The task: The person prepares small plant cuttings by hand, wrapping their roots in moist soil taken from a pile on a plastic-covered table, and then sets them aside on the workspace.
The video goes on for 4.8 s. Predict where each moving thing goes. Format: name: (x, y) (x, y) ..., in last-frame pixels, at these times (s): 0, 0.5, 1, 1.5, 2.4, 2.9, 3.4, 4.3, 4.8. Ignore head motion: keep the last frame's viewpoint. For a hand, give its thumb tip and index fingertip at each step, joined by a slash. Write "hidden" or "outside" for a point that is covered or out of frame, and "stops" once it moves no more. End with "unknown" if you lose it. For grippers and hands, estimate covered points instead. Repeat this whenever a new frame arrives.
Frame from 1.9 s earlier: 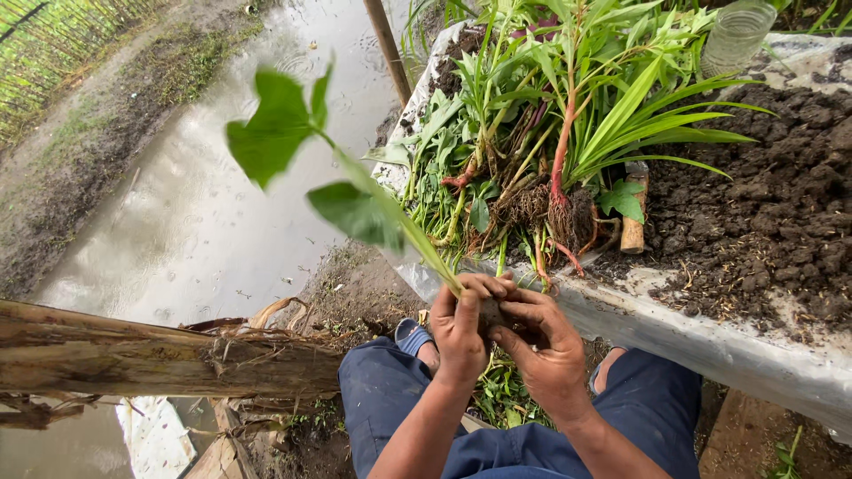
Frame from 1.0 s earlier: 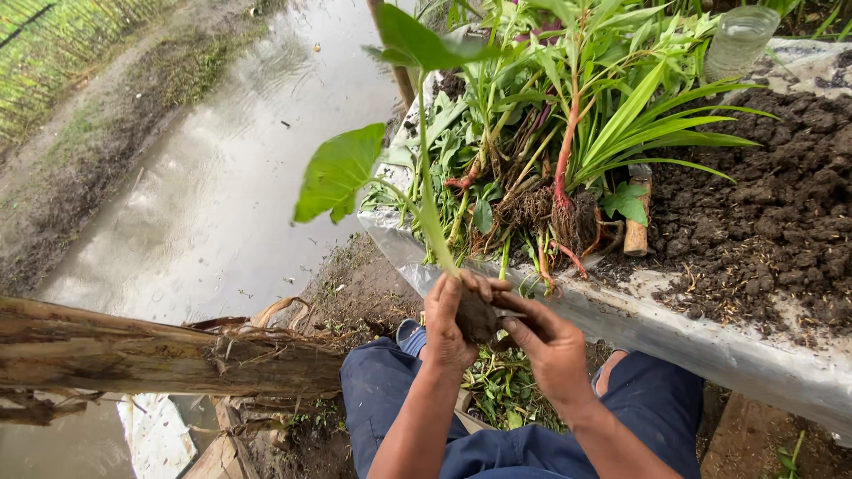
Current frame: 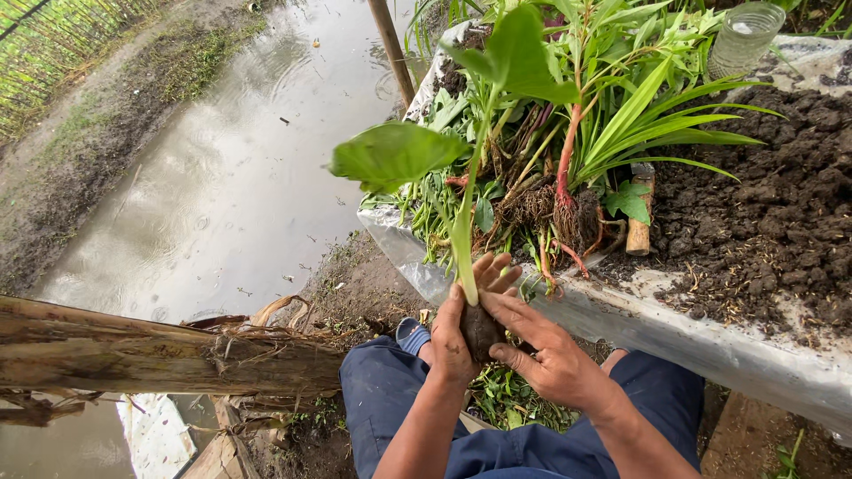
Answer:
broad-leaved taro cutting with soil ball: (462, 226) (454, 227) (438, 225) (406, 215) (430, 209) (474, 182) (464, 186) (453, 178) (506, 196)
small clump of moist soil: hidden hidden hidden hidden (848, 219) (724, 242) (742, 241) hidden hidden
left hand: (457, 287)/(492, 256) (441, 284)/(492, 293) (479, 309)/(492, 292) (450, 290)/(449, 284) (450, 263)/(470, 262) (496, 232)/(510, 235) (488, 238)/(505, 243) (487, 234)/(499, 240) (514, 277)/(522, 260)
right hand: (493, 350)/(481, 299) (497, 344)/(500, 297) (493, 353)/(496, 310) (810, 251)/(845, 223) outside/(848, 200) (740, 235)/(740, 227) (750, 230)/(748, 215) (536, 333)/(528, 264) (556, 270)/(526, 237)

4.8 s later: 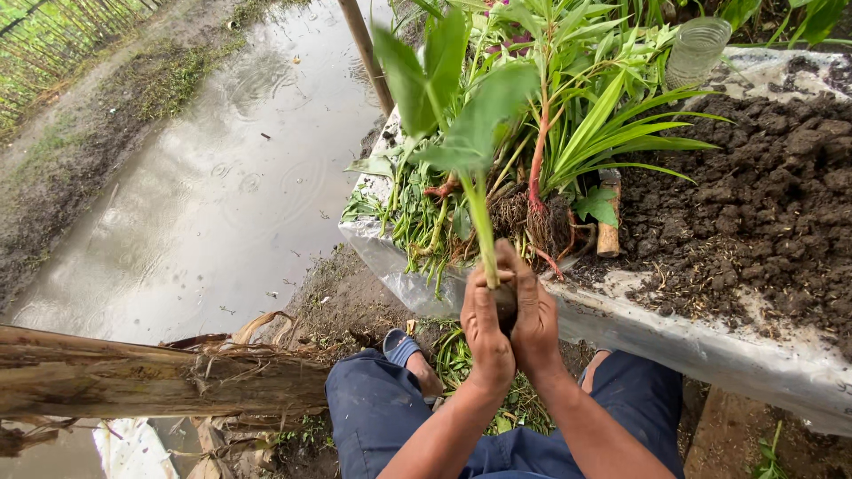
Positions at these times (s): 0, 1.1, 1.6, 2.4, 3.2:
broad-leaved taro cutting with soil ball: (478, 206) (437, 206) (449, 206) (472, 232) (487, 241)
left hand: (488, 284)/(496, 268) (447, 258)/(472, 264) (456, 268)/(466, 261) (455, 304)/(428, 267) (447, 281)/(479, 272)
right hand: (527, 276)/(499, 245) (482, 326)/(490, 284) (483, 333)/(485, 296) (487, 295)/(465, 313) (449, 333)/(458, 310)

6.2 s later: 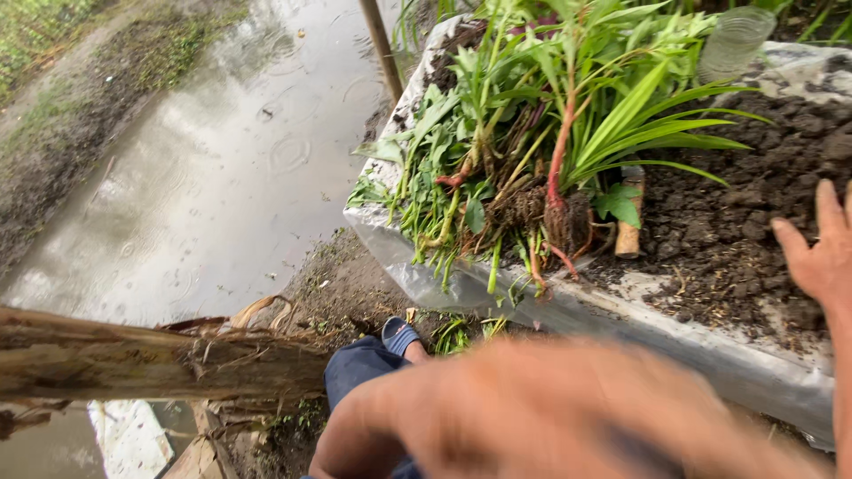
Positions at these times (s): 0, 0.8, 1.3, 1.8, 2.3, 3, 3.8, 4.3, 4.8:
red-stemmed plant with narrow leaves: (570, 112) (568, 84) (543, 50) (502, 76) (481, 112) (479, 127) (487, 128) stops
left hand: (624, 368)/(660, 312) (550, 151)/(545, 151) (540, 146)/(543, 136) (507, 168)/(512, 162) (494, 189)/(498, 186) (494, 202)/(498, 197) stops
right hand: (778, 222)/(825, 182) (763, 228)/(819, 188) (765, 229)/(819, 190) (781, 230)/(812, 197) outside outside (797, 249)/(831, 195) outside (846, 219)/outside

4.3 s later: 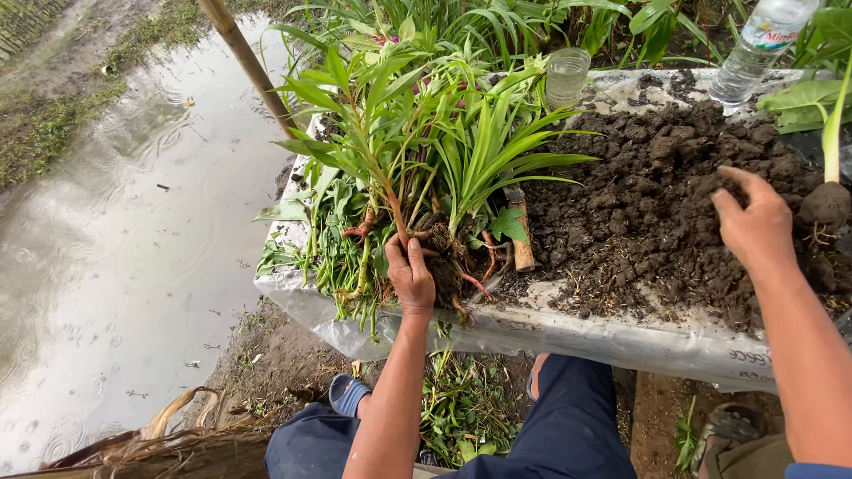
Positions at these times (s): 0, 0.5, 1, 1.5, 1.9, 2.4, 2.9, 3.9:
right hand: (719, 195)/(722, 172) (682, 204)/(684, 186) (689, 196)/(709, 193) (686, 213)/(690, 197) (671, 257)/(685, 222) (668, 293)/(675, 246) (621, 249)/(631, 208) (649, 253)/(643, 223)

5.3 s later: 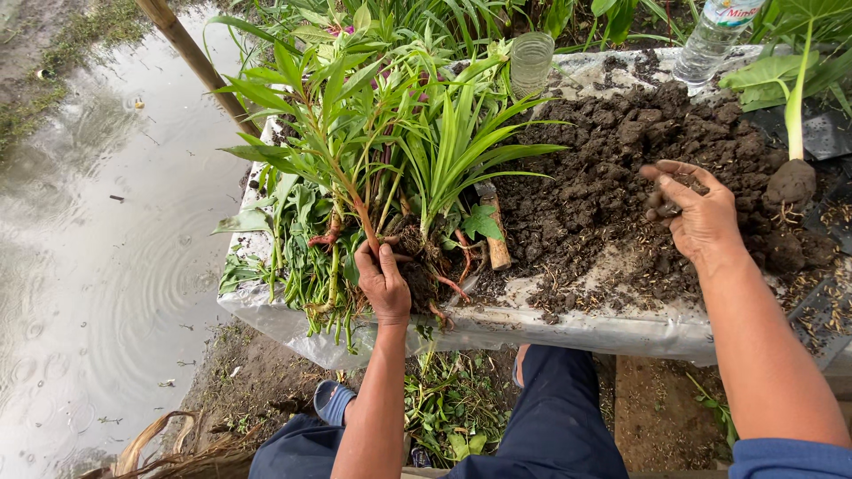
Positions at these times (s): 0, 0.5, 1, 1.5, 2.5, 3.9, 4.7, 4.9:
red-stemmed plant with narrow leaves: (349, 186) (347, 186) (347, 185) (346, 186) (352, 192) (433, 169) (337, 173) (321, 165)
larger clump of moist soil: (666, 197) (670, 193) (655, 199) (655, 197) (642, 196) (566, 240) (497, 270) (454, 270)
left hand: (384, 248)/(383, 243) (382, 248)/(383, 243) (383, 247)/(383, 242) (383, 249)/(382, 244) (384, 248)/(385, 244) (423, 230)/(416, 219) (380, 255)/(391, 235) (378, 247)/(387, 227)
right hand: (658, 179)/(661, 168) (681, 152)/(667, 178) (646, 188)/(649, 169) (664, 156)/(650, 186) (650, 163)/(629, 178) (576, 250)/(579, 226) (508, 293)/(515, 260) (460, 298)/(467, 261)

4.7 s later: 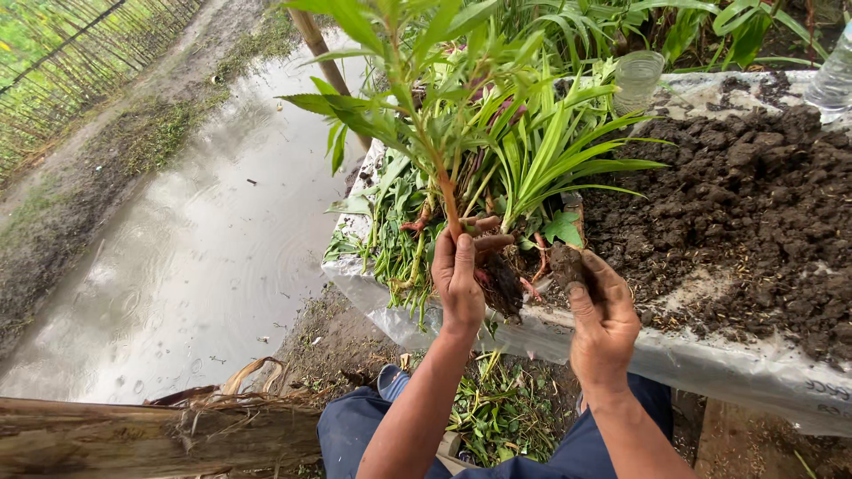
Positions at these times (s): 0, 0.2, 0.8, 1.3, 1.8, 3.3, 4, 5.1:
red-stemmed plant with narrow leaves: (437, 162) (425, 155) (418, 164) (412, 165) (403, 169) (449, 165) (427, 193) (437, 204)
larger clump of moist soil: (568, 267) (526, 260) (492, 262) hidden hidden hidden hidden hidden
left hand: (461, 237)/(474, 222) (461, 230)/(472, 214) (474, 230)/(464, 216) (483, 228)/(453, 215) (454, 226)/(452, 234) (498, 260)/(498, 246) (484, 247)/(490, 254) (483, 263)/(479, 268)
right hand: (577, 291)/(588, 261) (529, 287)/(540, 254) (500, 278)/(492, 242) (483, 304)/(495, 242) (486, 301)/(475, 265) (491, 292)/(506, 262) (481, 304)/(493, 277) (472, 332)/(479, 295)

